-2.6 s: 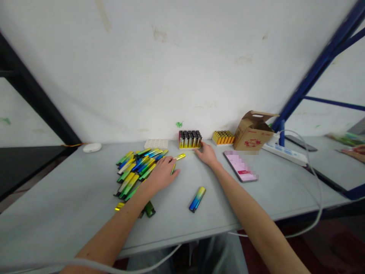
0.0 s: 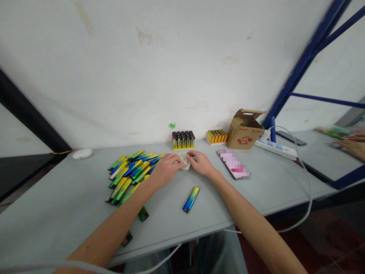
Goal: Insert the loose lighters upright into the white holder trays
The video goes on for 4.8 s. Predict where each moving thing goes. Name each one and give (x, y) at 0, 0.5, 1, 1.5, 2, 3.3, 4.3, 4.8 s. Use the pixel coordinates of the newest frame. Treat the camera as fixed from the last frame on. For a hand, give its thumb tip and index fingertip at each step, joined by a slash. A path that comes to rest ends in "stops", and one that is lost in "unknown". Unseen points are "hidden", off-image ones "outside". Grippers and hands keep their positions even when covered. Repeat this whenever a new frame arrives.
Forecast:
white holder tray: (182, 161) (185, 163) (186, 165) (189, 164) (181, 167) (179, 169) stops
green-yellow lighter: (163, 174) (163, 174) (163, 174) (163, 174) (163, 174) (189, 154) (195, 155) (191, 155)
left hand: (179, 166)/(186, 168) (181, 154)/(182, 155) (163, 160)/(163, 155) (157, 167)/(157, 159) (155, 166)/(154, 159) (177, 185)/(180, 172) (171, 176)/(173, 176) (169, 175)/(172, 172)
right hand: (188, 157)/(186, 155) (193, 160)/(187, 158) (195, 158)/(189, 157) (169, 185)/(159, 178) (181, 171)/(176, 162) (185, 154)/(186, 153) (198, 142)/(194, 155) (197, 144)/(191, 154)

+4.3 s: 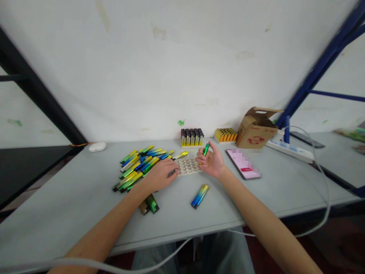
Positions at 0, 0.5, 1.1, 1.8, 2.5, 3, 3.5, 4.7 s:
right hand: (208, 139)/(204, 152) (206, 142)/(200, 151) (202, 144)/(199, 156) (201, 147)/(203, 156) (198, 149)/(200, 158) (200, 147)/(198, 149) (197, 146)/(194, 146) (197, 150)/(198, 147)

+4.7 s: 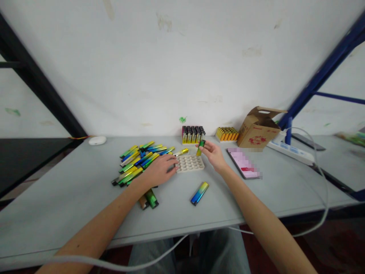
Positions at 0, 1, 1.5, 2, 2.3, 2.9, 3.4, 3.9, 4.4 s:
green-yellow lighter: hidden (156, 177) (156, 177) (156, 177) (156, 177) (156, 177) (169, 172) (172, 151) (174, 152)
left hand: (177, 167)/(179, 165) (166, 155)/(165, 149) (147, 152)/(152, 152) (153, 157)/(151, 160) (154, 161)/(151, 162) (152, 172)/(161, 172) (166, 173)/(168, 172) (169, 157)/(171, 153) (172, 159)/(175, 155)
right hand: (198, 148)/(199, 144) (195, 159)/(195, 152) (195, 159)/(200, 159) stops

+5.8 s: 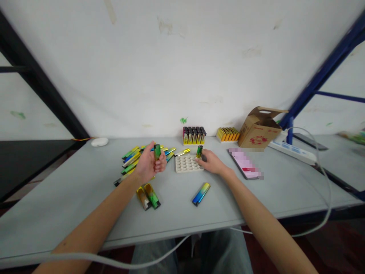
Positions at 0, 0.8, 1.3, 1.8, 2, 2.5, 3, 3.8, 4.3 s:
green-yellow lighter: (157, 153) (159, 155) (160, 156) (161, 156) (163, 156) (168, 151) (179, 158) (192, 152) (193, 153)
left hand: (156, 141)/(160, 158) (160, 147)/(159, 161) (160, 147)/(160, 162) (160, 147)/(163, 161) (162, 149)/(167, 156) (177, 156)/(176, 156) (184, 165)/(188, 166) (178, 162)/(181, 161) (178, 164)/(181, 164)
right hand: (195, 159)/(200, 160) (195, 159)/(200, 160) (195, 159)/(200, 160) (195, 159)/(200, 160) (195, 159)/(199, 159) (202, 150)/(198, 150) (184, 159)/(182, 153) (194, 153)/(191, 150) (195, 153)/(192, 149)

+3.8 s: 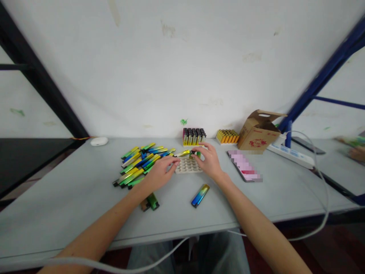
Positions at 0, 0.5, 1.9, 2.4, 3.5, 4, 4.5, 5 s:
green-yellow lighter: hidden hidden (154, 166) (154, 162) (170, 155) (166, 151) (160, 153) (162, 154)
left hand: (178, 163)/(181, 162) (178, 165)/(181, 165) (153, 150)/(157, 150) (158, 165)/(154, 166) (169, 154)/(165, 150) (170, 158)/(172, 154) (168, 155)/(167, 151) (167, 150)/(171, 150)
right hand: (193, 154)/(191, 151) (195, 154)/(192, 150) (193, 172)/(194, 158) stops

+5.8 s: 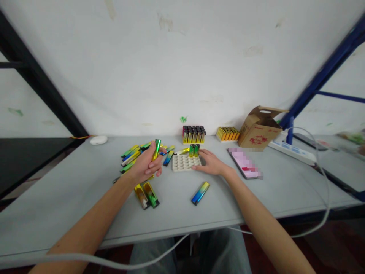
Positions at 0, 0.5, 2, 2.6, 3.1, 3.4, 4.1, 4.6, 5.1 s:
green-yellow lighter: (156, 150) (159, 153) (158, 155) (165, 155) (173, 159) (177, 160) (183, 156) (186, 153) (186, 154)
left hand: (158, 139)/(166, 153) (156, 139)/(165, 153) (159, 147)/(158, 161) (168, 150)/(171, 156) (179, 161)/(180, 161) (183, 168)/(184, 166) (180, 163)/(180, 158) (178, 158)/(177, 159) (174, 156)/(174, 158)
right hand: (191, 169)/(193, 154) (191, 169)/(193, 154) (192, 168)/(194, 154) (192, 169)/(194, 154) (200, 148)/(197, 144) (182, 160)/(179, 154) (187, 154)/(188, 150) stops

